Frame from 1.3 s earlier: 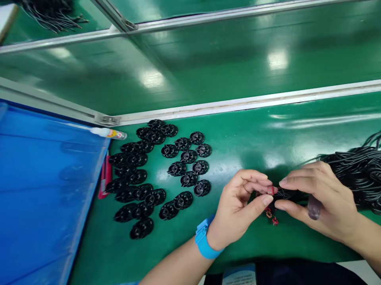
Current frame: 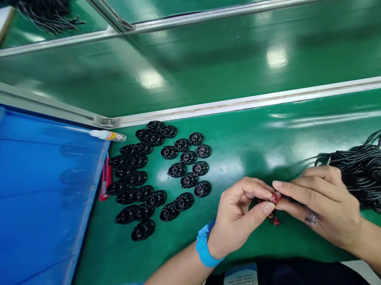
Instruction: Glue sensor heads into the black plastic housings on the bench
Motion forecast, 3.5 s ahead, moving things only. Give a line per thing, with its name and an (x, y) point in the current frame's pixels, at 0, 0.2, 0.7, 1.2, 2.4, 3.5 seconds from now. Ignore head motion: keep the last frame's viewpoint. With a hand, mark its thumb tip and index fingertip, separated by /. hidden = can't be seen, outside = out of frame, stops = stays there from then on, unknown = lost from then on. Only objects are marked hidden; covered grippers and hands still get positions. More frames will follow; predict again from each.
small screwdriver: (311, 217) (315, 224) (350, 193) (380, 152) (309, 160) (303, 178)
red sensor head with cable: (274, 198) (272, 198) (306, 182) (355, 146) (262, 178) (262, 179)
round black plastic housing: (203, 150) (203, 150) (203, 150) hidden (254, 179) (258, 178)
left hand: (276, 208)/(270, 203) (274, 207)/(265, 195) (240, 178)/(233, 156) (235, 173)/(240, 151) (261, 186)/(262, 154) (264, 186)/(259, 173)
right hand: (281, 196)/(277, 186) (287, 197)/(279, 196) (306, 181)/(302, 181) (344, 150)/(341, 163) (271, 183)/(263, 177) (299, 189)/(294, 175)

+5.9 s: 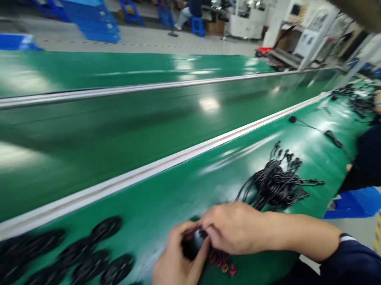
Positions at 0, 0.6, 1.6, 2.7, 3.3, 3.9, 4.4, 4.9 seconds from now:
small screwdriver: (204, 233) (226, 221) hidden (240, 221) (237, 248) (238, 249) (257, 177) (251, 203)
red sensor head with cable: hidden (212, 233) (199, 210) stops
copper sensor head with cable: hidden hidden hidden (203, 245) (203, 260) (203, 265) (253, 179) (232, 209)
round black plastic housing: (193, 241) (209, 236) (201, 210) stops
round black plastic housing: (107, 228) (107, 228) (107, 228) (107, 228) (107, 228) (107, 228) (107, 228) (183, 225)
left hand: (207, 237)/(200, 229) (213, 243)/(203, 229) (203, 241)/(206, 235) (202, 262)/(206, 238) (212, 266)/(193, 255) (210, 267)/outside (146, 248)/(107, 229) (179, 248)/(187, 224)
right hand: (207, 233)/(199, 228) (225, 231)/(222, 236) unknown

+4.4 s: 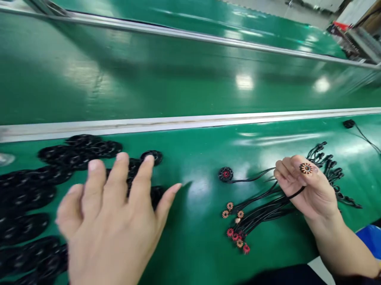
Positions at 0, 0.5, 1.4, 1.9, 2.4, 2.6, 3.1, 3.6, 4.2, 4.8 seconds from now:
small screwdriver: (316, 169) (303, 192) (270, 168) (268, 166) (271, 181) (273, 190) (259, 192) (246, 191) (257, 200) (267, 209)
copper sensor head with cable: (306, 169) (274, 188) (232, 192) (234, 197) (233, 198) (234, 197) (232, 197) (232, 193) (231, 182) (231, 182)
round black plastic housing: (152, 157) (210, 182) (227, 195) (229, 200) (231, 199) (232, 197) (230, 197) (229, 194) (232, 183) (232, 183)
left hand: (178, 188)/(155, 157) (204, 201)/(216, 184) (227, 205)/(229, 188) (231, 207)/(232, 191) (233, 205)/(236, 201) (232, 205)/(237, 204) (230, 205)/(229, 197) (225, 200)/(224, 193) (218, 191)/(215, 183) (225, 229)/(238, 204)
right hand: (301, 170)/(300, 180) (272, 190)/(269, 188) (240, 200)/(231, 194) (243, 199)/(237, 201) unknown

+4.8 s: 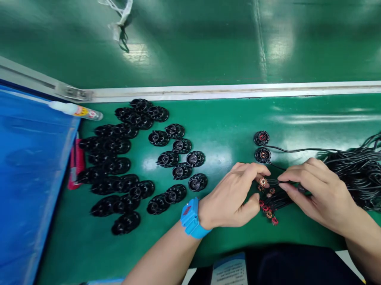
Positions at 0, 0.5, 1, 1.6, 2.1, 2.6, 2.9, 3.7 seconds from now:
small screwdriver: (302, 188) (307, 191) (309, 208) (373, 159) (314, 189) (323, 164) (328, 165) hidden
copper sensor head with cable: (263, 182) (267, 181) (269, 189) (356, 157) (283, 178) (261, 180) (261, 179) (264, 177)
round black plastic housing: (182, 146) (182, 146) (182, 146) (182, 146) (247, 173) (257, 180) (259, 178) (263, 178)
left hand: (255, 197)/(272, 178) (266, 190)/(260, 177) (273, 197)/(256, 173) (195, 159)/(184, 128) (243, 179)/(256, 163) (257, 187)/(271, 160) (260, 184)/(270, 157) (264, 185)/(266, 186)
right hand: (284, 185)/(280, 182) (280, 188)/(280, 178) (279, 189)/(276, 188) (350, 157)/(340, 165) (292, 179)/(288, 177) (274, 184)/(265, 178) (275, 185)/(266, 180) unknown

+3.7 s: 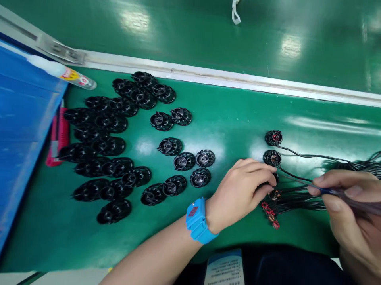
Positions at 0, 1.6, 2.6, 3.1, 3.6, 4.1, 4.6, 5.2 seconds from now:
small screwdriver: hidden hidden (320, 207) (323, 211) outside (304, 205) (347, 172) (344, 173)
copper sensor head with cable: (274, 179) (266, 156) stops
copper sensor head with cable: hidden (270, 190) (287, 192) (289, 192) outside (279, 183) (275, 179) (274, 179)
round black plastic housing: (271, 179) (265, 155) stops
round black plastic housing: (205, 158) (205, 158) (205, 158) (205, 158) (219, 156) (259, 174) (264, 177) (269, 180)
left hand: (272, 187)/(275, 188) (263, 167)/(264, 167) (288, 201)/(279, 179) (285, 199)/(271, 171) (215, 167)/(224, 160) (260, 187)/(262, 167) (268, 187)/(274, 167) (265, 186)/(283, 170)

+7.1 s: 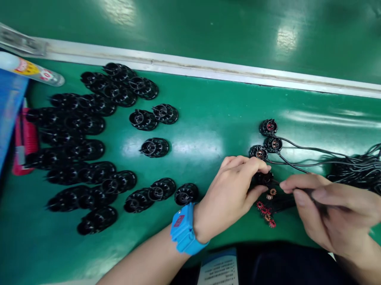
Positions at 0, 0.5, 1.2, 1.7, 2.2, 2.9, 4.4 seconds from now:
small screwdriver: (316, 195) (312, 199) (307, 205) (323, 227) (378, 203) (296, 207) (345, 204)
copper sensor head with cable: (267, 180) (269, 155) stops
red sensor head with cable: hidden (263, 206) (272, 198) (275, 198) (335, 195) (271, 187) (268, 179)
round black plastic housing: (264, 180) (268, 155) stops
round black plastic housing: (241, 169) (241, 169) (241, 169) (241, 169) (236, 170) (257, 182) (265, 181)
left hand: (263, 186)/(268, 175) (262, 206)/(260, 193) (261, 202)/(268, 196) (263, 197)/(270, 195) (255, 182)/(248, 168) (265, 192)/(269, 166) (266, 186)/(270, 187)

